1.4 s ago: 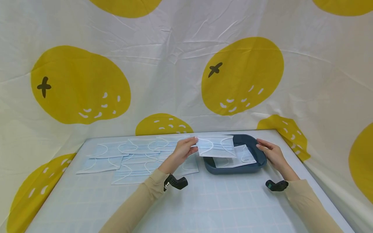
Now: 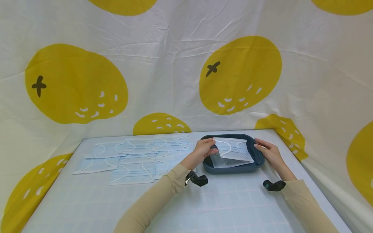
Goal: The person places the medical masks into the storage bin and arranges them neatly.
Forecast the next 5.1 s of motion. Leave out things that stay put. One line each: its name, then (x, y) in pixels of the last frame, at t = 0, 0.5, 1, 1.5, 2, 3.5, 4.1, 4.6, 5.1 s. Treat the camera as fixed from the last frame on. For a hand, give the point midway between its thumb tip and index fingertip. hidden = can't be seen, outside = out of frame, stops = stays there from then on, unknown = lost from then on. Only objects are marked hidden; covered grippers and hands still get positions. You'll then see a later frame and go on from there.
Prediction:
left hand: (215, 141) (217, 141) (220, 142) (219, 144) (216, 146) (205, 143) (190, 144) (180, 146) (172, 145)

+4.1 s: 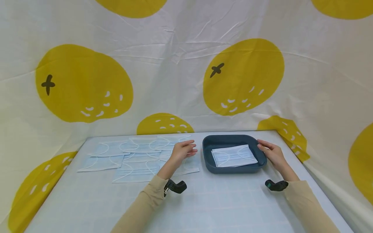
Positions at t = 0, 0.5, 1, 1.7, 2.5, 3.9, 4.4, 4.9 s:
left hand: (194, 144) (184, 145) (176, 145) (155, 142) (129, 143) (93, 150) (87, 153) (81, 155)

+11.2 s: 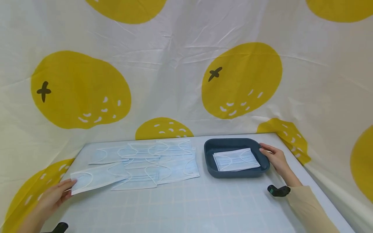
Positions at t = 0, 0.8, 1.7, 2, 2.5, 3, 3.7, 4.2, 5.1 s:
light blue medical mask: (99, 177) (103, 169) (119, 175) (120, 177) (119, 176) (113, 172) (119, 166) (128, 163) (156, 156)
left hand: (72, 181) (78, 171) (91, 179) (92, 183) (93, 179) (90, 176) (95, 170) (104, 165) (133, 156)

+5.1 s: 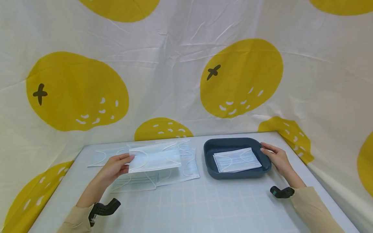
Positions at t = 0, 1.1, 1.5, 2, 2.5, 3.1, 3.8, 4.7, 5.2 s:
light blue medical mask: (154, 157) (182, 150) (195, 147) (210, 149) (220, 148) (229, 148) (236, 150) (238, 154) (239, 157)
left hand: (131, 158) (160, 148) (175, 144) (190, 145) (202, 145) (212, 144) (222, 147) (224, 149) (223, 152)

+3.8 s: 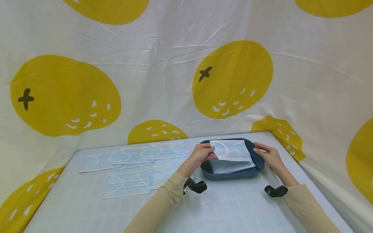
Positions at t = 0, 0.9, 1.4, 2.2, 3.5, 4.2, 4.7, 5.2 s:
light blue medical mask: (230, 150) (232, 154) (233, 157) (233, 158) stops
left hand: (215, 148) (218, 150) (217, 153) (216, 153) (211, 153) (207, 146) (190, 144) (167, 148)

